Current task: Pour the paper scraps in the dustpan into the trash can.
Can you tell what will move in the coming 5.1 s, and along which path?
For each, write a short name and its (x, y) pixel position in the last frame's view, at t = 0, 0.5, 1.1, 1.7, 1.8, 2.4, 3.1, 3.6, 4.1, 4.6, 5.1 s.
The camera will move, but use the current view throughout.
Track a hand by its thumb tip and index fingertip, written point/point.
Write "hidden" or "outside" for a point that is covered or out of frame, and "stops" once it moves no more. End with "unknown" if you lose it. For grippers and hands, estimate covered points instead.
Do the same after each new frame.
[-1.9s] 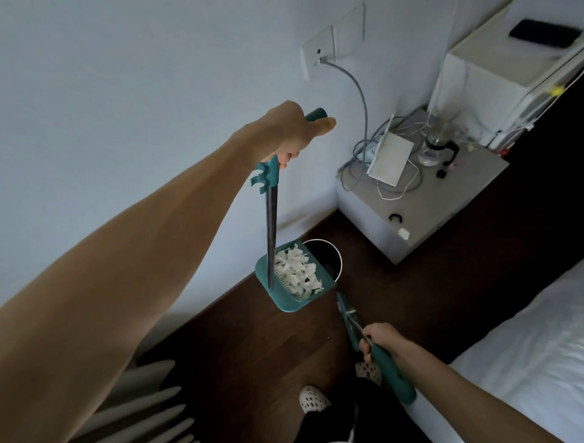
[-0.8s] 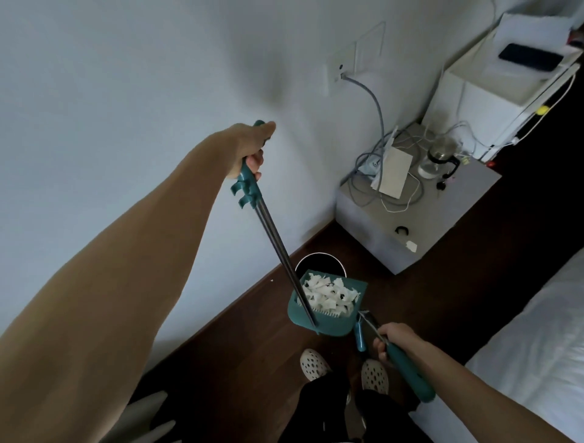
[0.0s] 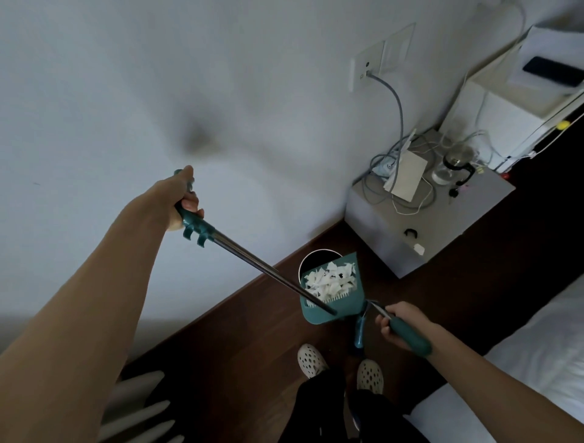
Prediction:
teal long-handled dustpan: (328, 294) (321, 294) (294, 295) (386, 263) (404, 268) (382, 240) (360, 279) (343, 291) (324, 305) (315, 300) (312, 297)
teal broom: (385, 315) (383, 295) (391, 301) (417, 302) (418, 304) (425, 299) (423, 317) (417, 314) (414, 307) (412, 306) (415, 315)
white paper scraps: (329, 281) (323, 282) (307, 285) (393, 254) (411, 259) (397, 241) (379, 276) (366, 289) (345, 303) (338, 301) (341, 312)
left hand: (197, 171)/(198, 184) (184, 166)/(184, 184) (314, 109)/(294, 147) (445, 156)/(413, 183) (452, 173)/(418, 204) (449, 258)/(399, 268) (467, 364)/(415, 355) (469, 388)/(413, 375) (452, 408)/(409, 396) (475, 430)/(422, 397) outside/(420, 416)
right hand: (386, 311)/(378, 318) (384, 289)/(376, 289) (392, 298)/(384, 296) (410, 295)/(404, 298) (413, 296)/(406, 300) (414, 289)/(407, 292) (413, 309)/(405, 310) (412, 308)/(403, 310) (406, 299)/(400, 302) (402, 297)/(396, 299) (411, 308)/(400, 306)

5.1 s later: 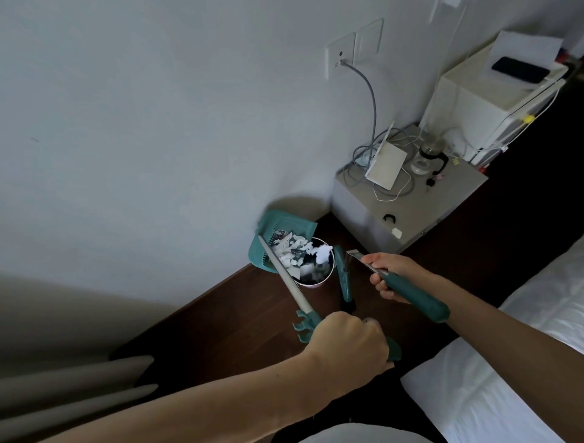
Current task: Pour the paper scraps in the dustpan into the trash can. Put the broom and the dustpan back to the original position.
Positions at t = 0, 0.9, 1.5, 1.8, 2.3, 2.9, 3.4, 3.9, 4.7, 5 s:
teal long-handled dustpan: (276, 240) (286, 242) (285, 237) (293, 233) (291, 236) (257, 261) (216, 327) (216, 341) (190, 292) (191, 293)
teal broom: (375, 270) (371, 267) (370, 267) (370, 270) (371, 269) (393, 263) (327, 285) (275, 299) (213, 272) (201, 272)
white paper scraps: (301, 254) (314, 263) stops
left hand: (401, 356)/(365, 338) (416, 345)/(387, 333) (409, 372)/(401, 376) (416, 378)/(411, 380) (408, 374)/(404, 373) (372, 283)/(331, 278) (199, 254)/(181, 300) (183, 290)/(186, 327) (149, 272)/(146, 282) (153, 271)/(147, 279)
right hand: (372, 265)/(362, 263) (365, 260)/(352, 257) (366, 261)/(354, 259) (365, 262)/(352, 260) (366, 263)/(354, 261) (357, 260)/(352, 259) (329, 273)/(321, 275) (280, 278)/(274, 275) (213, 268)/(210, 267) (205, 269)/(201, 270)

